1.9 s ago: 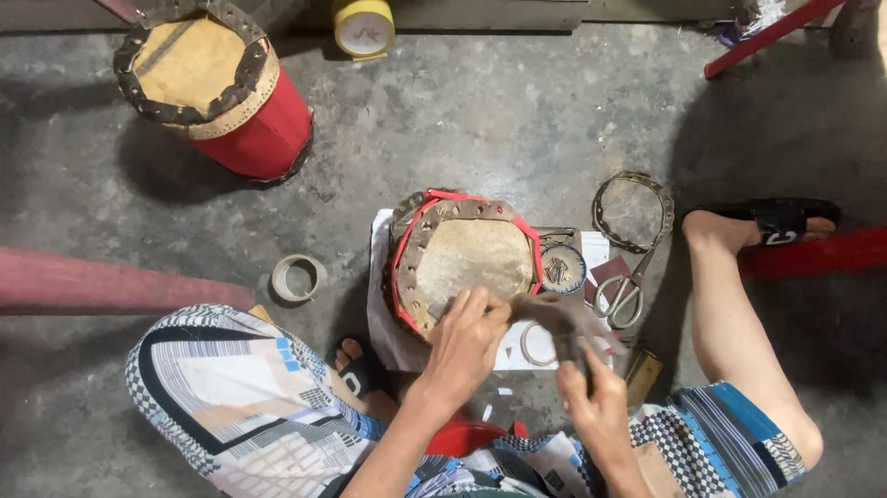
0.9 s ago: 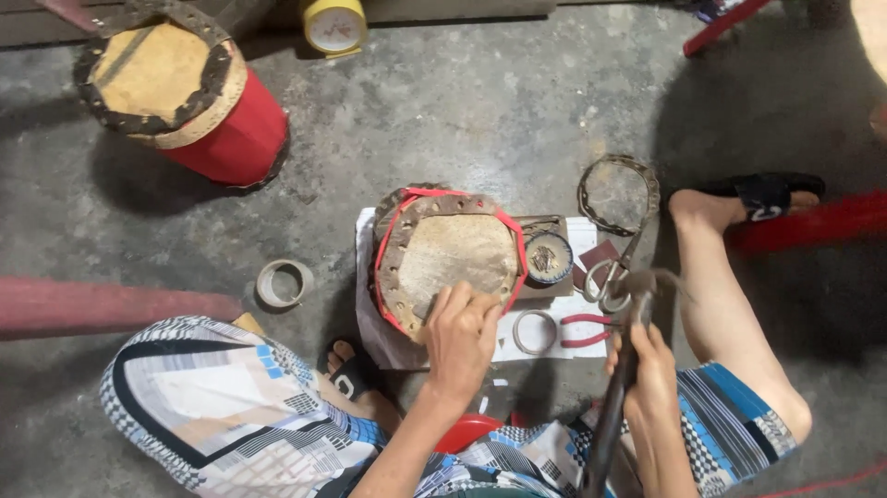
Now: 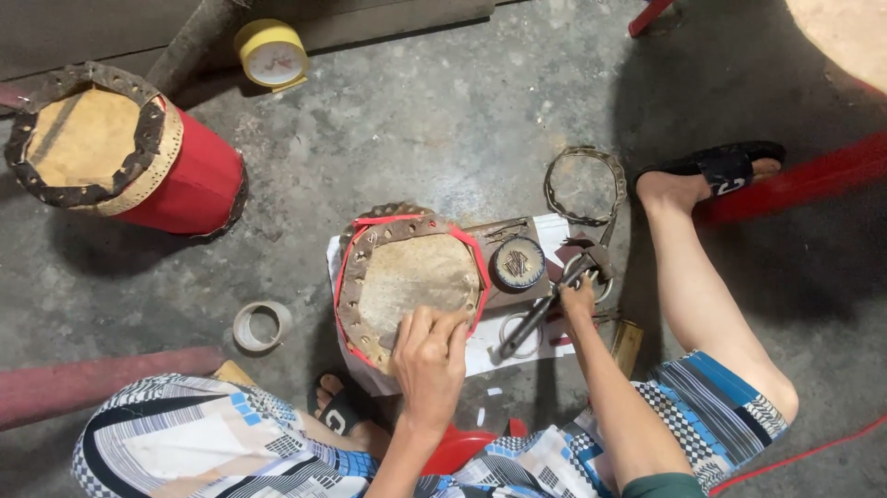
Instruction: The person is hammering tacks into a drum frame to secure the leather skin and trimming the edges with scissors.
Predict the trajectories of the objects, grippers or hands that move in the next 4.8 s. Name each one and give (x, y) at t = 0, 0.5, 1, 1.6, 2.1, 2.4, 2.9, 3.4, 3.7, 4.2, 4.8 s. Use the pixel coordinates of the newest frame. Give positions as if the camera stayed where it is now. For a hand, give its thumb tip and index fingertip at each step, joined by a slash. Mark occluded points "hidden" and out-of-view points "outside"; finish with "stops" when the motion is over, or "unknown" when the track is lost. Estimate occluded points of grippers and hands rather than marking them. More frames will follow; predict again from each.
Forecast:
red-handled pliers: (596, 325) (583, 324) (600, 330) (548, 364) (477, 409) (496, 418) (477, 404) (464, 410) (478, 425) (470, 408) (485, 390)
left hand: (462, 324)/(468, 315) (466, 322)/(466, 317) (464, 327)/(465, 322) (461, 326)/(462, 324) (452, 329)/(453, 334) (458, 327)/(461, 323) (453, 333)/(461, 324) (452, 328)/(459, 326) (454, 327)/(458, 321) (463, 344)/(463, 320) (468, 334)/(461, 336)
right hand: (564, 287)/(581, 274) (569, 310)/(604, 326) (618, 312)/(613, 311) (567, 362)/(547, 318) (498, 383)/(514, 332) (519, 393)/(550, 337) (505, 395)/(524, 346) (494, 390)/(505, 342) (512, 395)/(530, 348) (506, 401)/(522, 351) (515, 395)/(534, 346)

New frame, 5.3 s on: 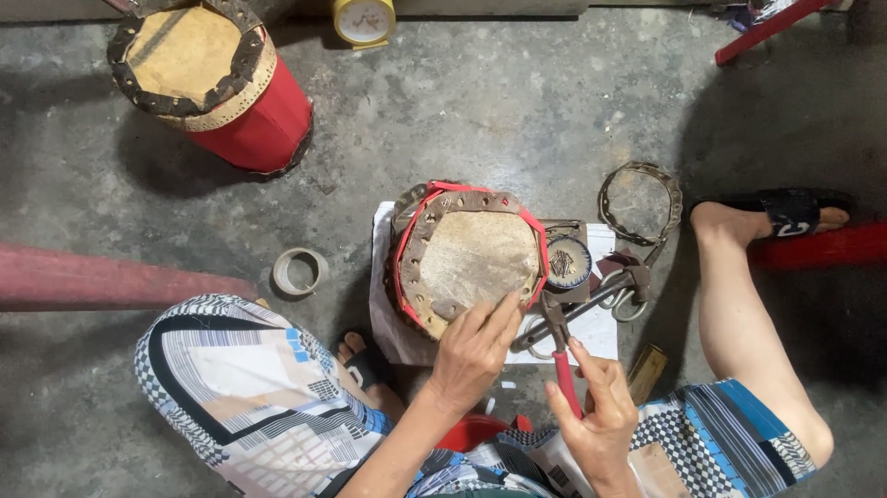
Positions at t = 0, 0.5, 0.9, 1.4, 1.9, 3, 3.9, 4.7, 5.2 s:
red-handled pliers: (561, 353) (555, 350) (575, 355) (546, 349) (577, 361) (559, 355) (558, 347) (572, 345) (545, 343)
left hand: (507, 322)/(520, 303) (507, 324)/(525, 301) (509, 323)/(525, 295) (507, 328)/(520, 306) (507, 328)/(523, 298) (505, 329)/(520, 295) (502, 344)/(518, 302) stops
right hand: (550, 386)/(574, 342) (551, 388)/(568, 339) (561, 387)/(588, 343) (545, 382)/(556, 336) (564, 397)/(589, 354) (552, 389)/(574, 344) (555, 382)/(574, 336) (566, 382)/(587, 336) (543, 379)/(556, 331)

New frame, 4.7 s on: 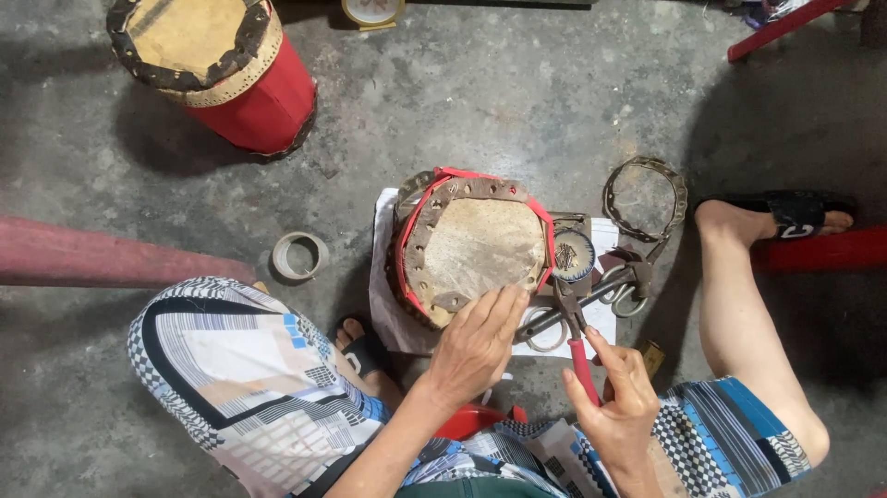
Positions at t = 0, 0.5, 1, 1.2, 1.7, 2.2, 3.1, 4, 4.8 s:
red-handled pliers: (577, 338) (550, 334) (591, 348) (554, 329) (609, 347) (561, 338) (570, 330) (617, 351) (606, 365)
right hand: (568, 374)/(593, 330) (546, 370)/(561, 323) (574, 379)/(607, 337) (555, 365)/(567, 316) (585, 375)/(622, 332) (558, 370)/(572, 319) (562, 367)/(587, 316) (591, 374)/(634, 327) (587, 373)/(607, 335)

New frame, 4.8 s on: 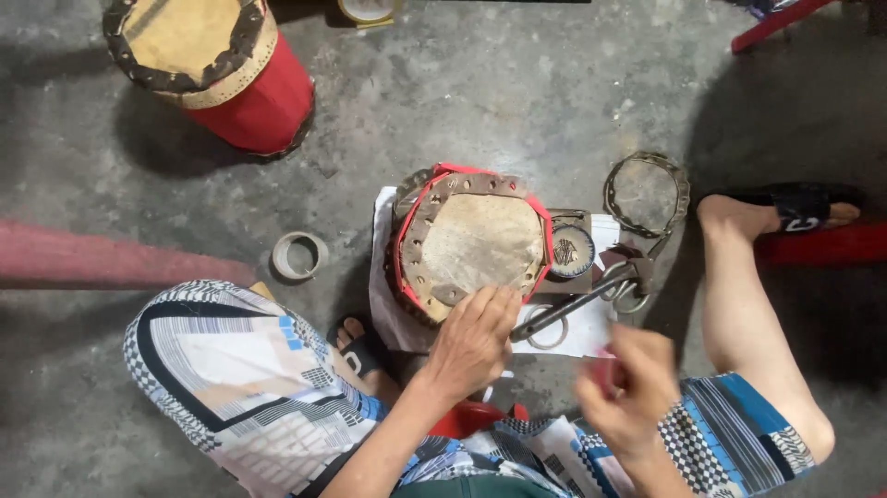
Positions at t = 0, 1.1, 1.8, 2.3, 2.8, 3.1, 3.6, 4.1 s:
red-handled pliers: (607, 362) (613, 328) (555, 332) (636, 345) (571, 332) (641, 355) (556, 319) (643, 345)
right hand: (588, 371)/(608, 332) (587, 370)/(629, 313) (561, 371)/(567, 315) (606, 375)/(655, 323) (573, 360)/(583, 328) (612, 358)/(667, 331) (563, 366)/(565, 306) (606, 368)/(665, 311)

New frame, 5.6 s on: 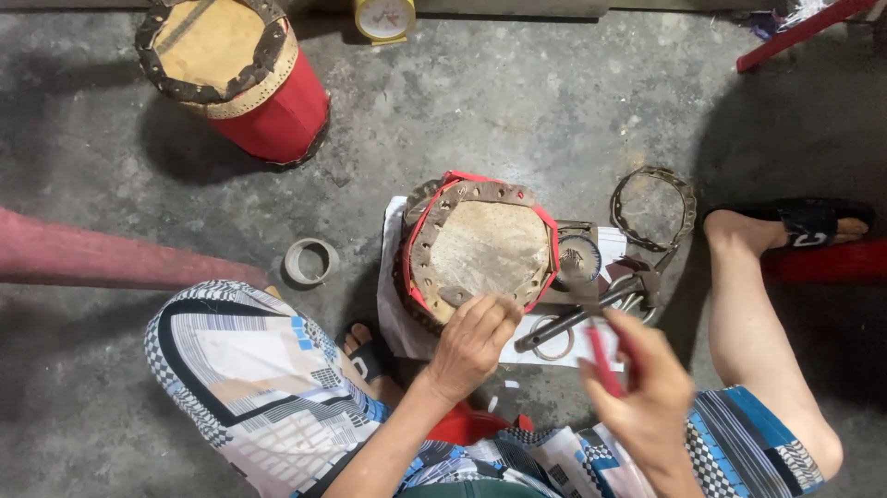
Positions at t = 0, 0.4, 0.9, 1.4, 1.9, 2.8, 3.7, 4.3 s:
red-handled pliers: (597, 339) (618, 337) (634, 380) (556, 326) (627, 345) (558, 330) (610, 327) (591, 321)
left hand: (513, 322)/(520, 308) (515, 319)/(519, 307) (511, 324)/(520, 309) (513, 326)/(520, 311) (517, 322)/(522, 309) (510, 323)/(515, 311) (462, 311)/(472, 286) (475, 322)/(479, 290)
right hand: (584, 371)/(614, 307) (590, 368)/(634, 309) (614, 360)/(669, 352) (567, 358)/(571, 309) (592, 363)/(649, 314) (570, 340)/(571, 296) (585, 362)/(621, 315) (568, 336)/(571, 329)

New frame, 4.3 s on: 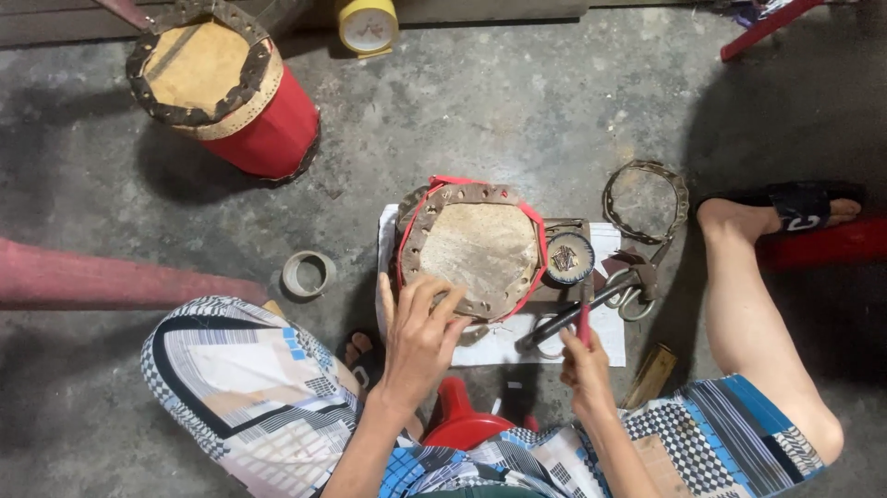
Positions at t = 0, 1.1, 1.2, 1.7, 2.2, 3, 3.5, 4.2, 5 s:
red-handled pliers: (585, 315) (524, 319) (526, 319) (521, 317) (514, 322) (520, 336) (554, 333) stops
drum with pale skin and red rim band: (471, 253) (479, 254) (481, 256) (467, 249) (460, 248) (467, 251) (480, 245) (466, 234) (467, 241)
left hand: (463, 320)/(465, 289) (450, 304)/(448, 286) (391, 277)/(392, 259) (411, 283)/(397, 278) (401, 286)/(388, 279) (378, 265)/(366, 253) (367, 235)/(395, 206) (357, 229)/(397, 197) (383, 157)/(421, 143)
right hand: (564, 332)/(567, 325) (510, 336)/(534, 307) (512, 336)/(538, 306) (512, 338)/(529, 321) (506, 333)/(529, 314) (525, 316)/(537, 314) (560, 206)/(543, 175) (543, 198)/(521, 182) (547, 242)/(548, 209)

